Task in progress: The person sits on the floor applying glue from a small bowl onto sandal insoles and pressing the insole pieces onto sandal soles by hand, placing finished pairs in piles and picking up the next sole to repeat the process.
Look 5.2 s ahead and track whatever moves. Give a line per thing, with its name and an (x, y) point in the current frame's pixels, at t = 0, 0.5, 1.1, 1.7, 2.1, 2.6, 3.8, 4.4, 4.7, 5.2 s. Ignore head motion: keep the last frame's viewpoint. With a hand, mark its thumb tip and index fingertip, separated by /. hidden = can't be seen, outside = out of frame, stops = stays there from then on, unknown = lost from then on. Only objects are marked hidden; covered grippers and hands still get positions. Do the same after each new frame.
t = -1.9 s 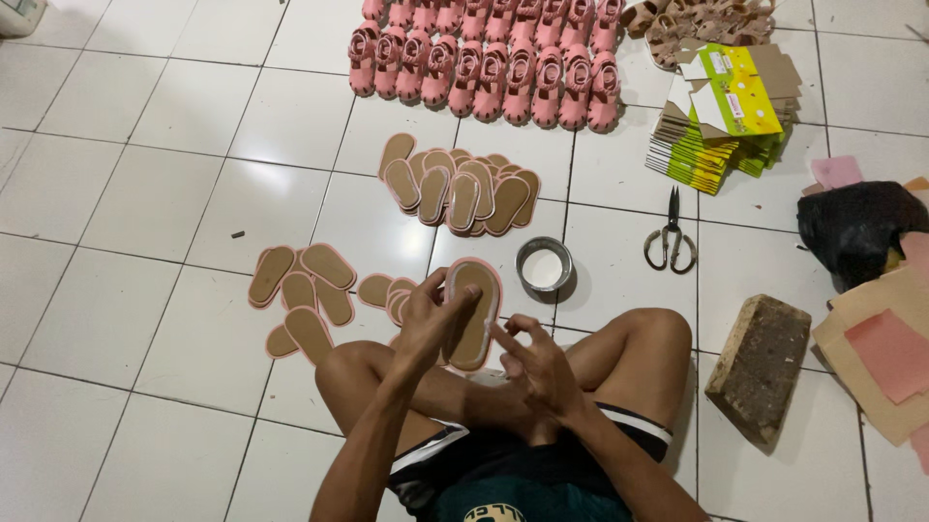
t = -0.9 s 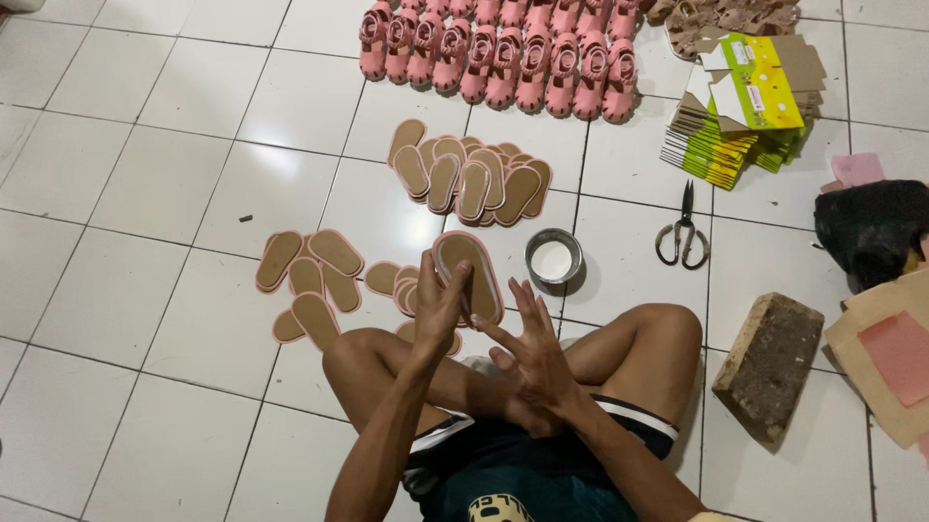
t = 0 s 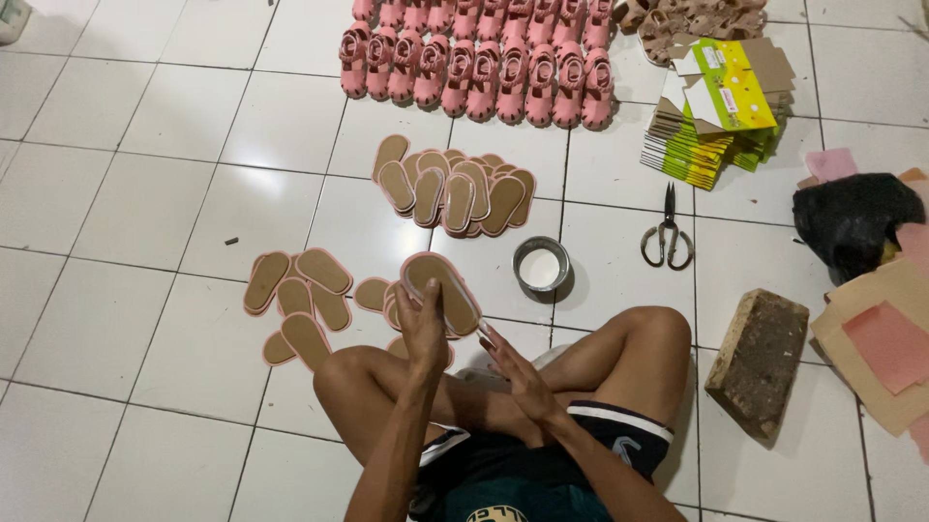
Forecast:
tan insole with pink rim: (441, 293) (422, 342) (452, 322) (454, 303) (475, 302) (460, 289) (471, 313) (451, 302) (476, 211) (490, 195)
left hand: (431, 272)/(423, 263) (402, 336)/(403, 325) (435, 308)/(433, 306) (434, 304)/(432, 300) (476, 310)/(472, 300) (458, 296)/(443, 284) (465, 295)/(460, 290) (441, 278)/(440, 276) (472, 179)/(468, 172) (391, 284)/(372, 269)
right hand: (500, 342)/(483, 320) (506, 274)/(528, 253) (534, 305)/(516, 264) (545, 310)/(511, 286) (527, 313)/(499, 288) (519, 332)/(505, 303) (513, 324)/(502, 288) (498, 386)/(487, 348) (548, 373)/(557, 339) (538, 357)/(544, 327)

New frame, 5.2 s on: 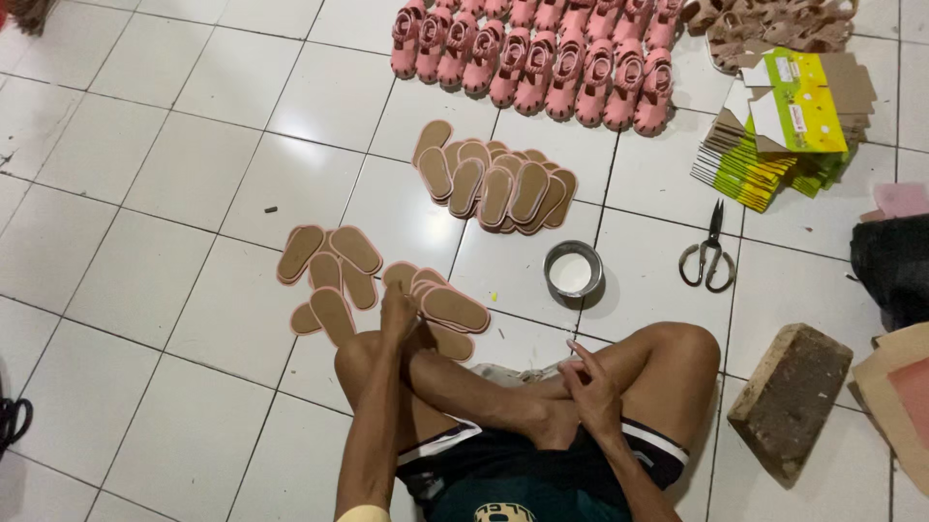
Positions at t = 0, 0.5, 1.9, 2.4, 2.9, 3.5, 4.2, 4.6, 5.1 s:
tan insole with pink rim: (454, 307) (462, 309) (514, 317) (514, 312) (514, 305) (492, 291) (505, 329) (496, 334) (496, 334)
left hand: (420, 270)/(402, 252) (469, 305)/(437, 270) (507, 313)/(516, 301) (509, 309)/(516, 292) (509, 303)/(516, 289) (489, 291)/(486, 280) (521, 328)/(521, 303) (511, 327)/(512, 300) (512, 323)/(506, 299)
right hand: (557, 360)/(567, 331) (530, 326)/(558, 290) (581, 326)/(567, 272) (567, 369)/(545, 320) (557, 364)/(534, 312) (529, 374)/(530, 322) (533, 330)/(545, 280) (538, 333)/(529, 295) (538, 335)/(538, 296)

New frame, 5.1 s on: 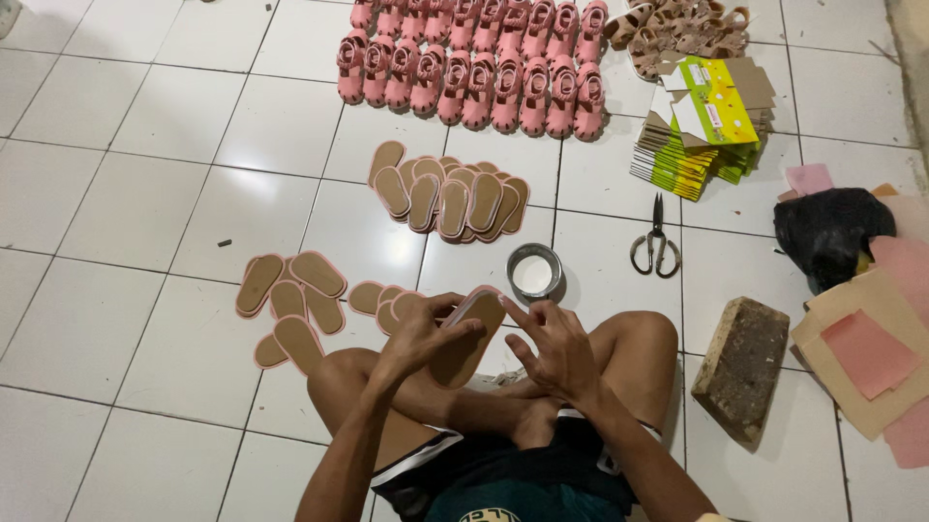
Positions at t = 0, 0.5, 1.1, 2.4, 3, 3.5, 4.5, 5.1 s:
tan insole with pink rim: (466, 336) (444, 351) (438, 355) (458, 340) (466, 329) (466, 322) (457, 308) (427, 327)
left hand: (481, 327)/(473, 306) (451, 339)/(438, 322) (445, 344)/(442, 327) (469, 330)/(468, 301) (472, 317)/(472, 296) (469, 306)/(468, 287) (453, 293)/(450, 278) (438, 332)/(434, 317)
right hand: (507, 337)/(503, 298) (510, 285)/(537, 256) (522, 296)/(537, 297) (510, 347)/(490, 297) (500, 348)/(489, 296) (495, 350)/(490, 298) (494, 385)/(478, 334) (503, 288)/(525, 268)

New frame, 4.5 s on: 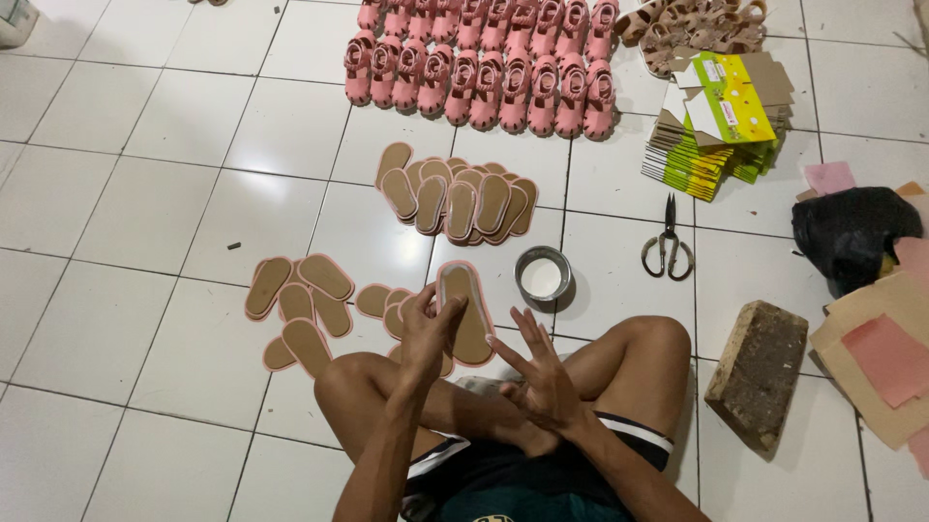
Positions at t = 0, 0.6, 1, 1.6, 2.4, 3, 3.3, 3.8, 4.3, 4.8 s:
tan insole with pink rim: (464, 312) (435, 330) (468, 305) (473, 300) (454, 293) (480, 321) (468, 349) (455, 356) (468, 356) (472, 355)
left hand: (460, 296)/(457, 281) (445, 335)/(441, 320) (470, 319)/(471, 311) (476, 314)/(476, 306) (466, 305)/(460, 296) (459, 319)/(415, 287) (483, 335)/(475, 321) (460, 342)/(457, 327) (477, 337)/(478, 317) (484, 339)/(484, 311)
right hand: (502, 391)/(485, 338) (511, 291)/(534, 270) (536, 313)/(532, 289) (523, 372)/(498, 329) (506, 370)/(493, 319) (513, 315)/(536, 263) (507, 291)/(551, 248) (518, 295)/(540, 276) (526, 350)/(497, 313) (506, 360)/(489, 311)

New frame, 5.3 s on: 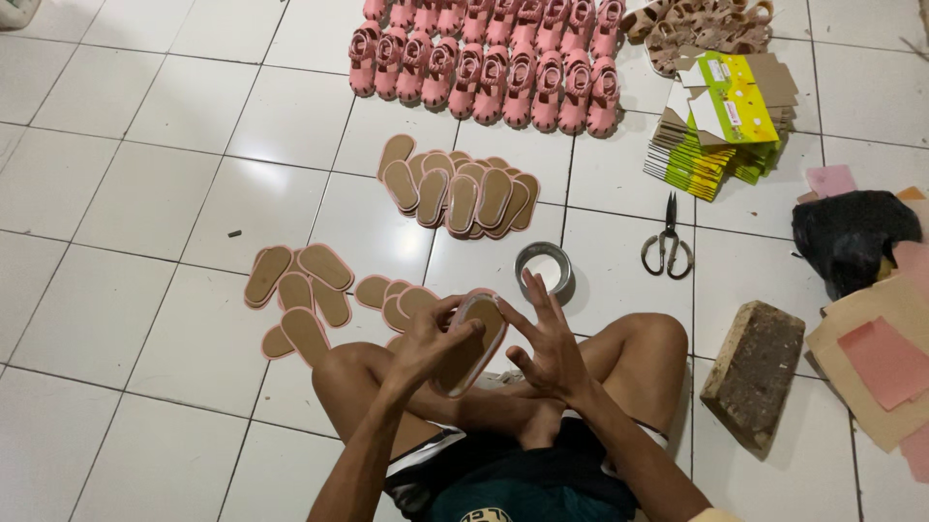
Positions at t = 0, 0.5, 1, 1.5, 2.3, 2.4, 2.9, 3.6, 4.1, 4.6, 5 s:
tan insole with pink rim: (469, 342) (471, 348) (469, 342) (466, 330) (452, 305) (444, 301) (458, 303) (468, 311) (455, 299) (427, 336) (449, 301)
left hand: (478, 325)/(477, 301) (484, 330)/(479, 301) (480, 325)/(477, 299) (466, 309)/(461, 289) (441, 288)/(438, 278) (433, 281)/(428, 274) (447, 286)/(444, 280) (461, 291)/(459, 288) (445, 281)/(440, 277) (411, 328)/(411, 321) (428, 288)/(429, 287)
right hand: (508, 353)/(496, 301) (493, 357)/(490, 300) (499, 360)/(495, 302) (497, 376)/(490, 316) (488, 383)/(476, 328) (479, 396)/(467, 340) (483, 341)/(472, 300) (516, 292)/(518, 256) (487, 337)/(482, 305) (510, 281)/(533, 264) (533, 304)/(553, 309)

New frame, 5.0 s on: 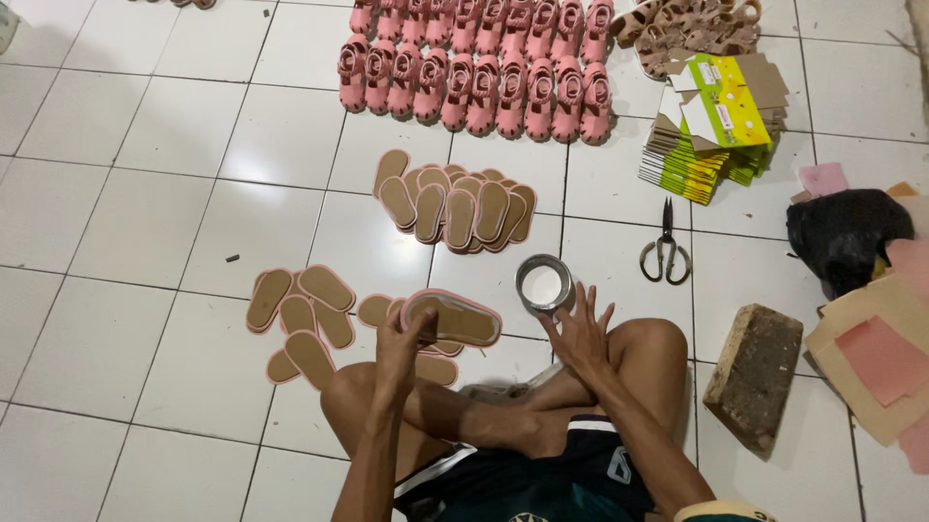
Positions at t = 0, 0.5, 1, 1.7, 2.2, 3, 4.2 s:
tan insole with pink rim: (451, 318) (465, 328) (476, 309) (485, 314) (470, 292) (484, 317) (451, 295)
left hand: (431, 306)/(431, 304) (449, 309)/(451, 305) (452, 310)/(445, 311) (486, 320)/(477, 313) (469, 298)/(456, 298) (490, 328)/(474, 272) (440, 277)/(439, 274)
right hand: (535, 314)/(554, 317) (555, 322)/(509, 285) (565, 308)/(525, 283) (555, 302)/(525, 266) (514, 341)/(503, 297) (500, 323)/(503, 272) (508, 384)/(494, 330)

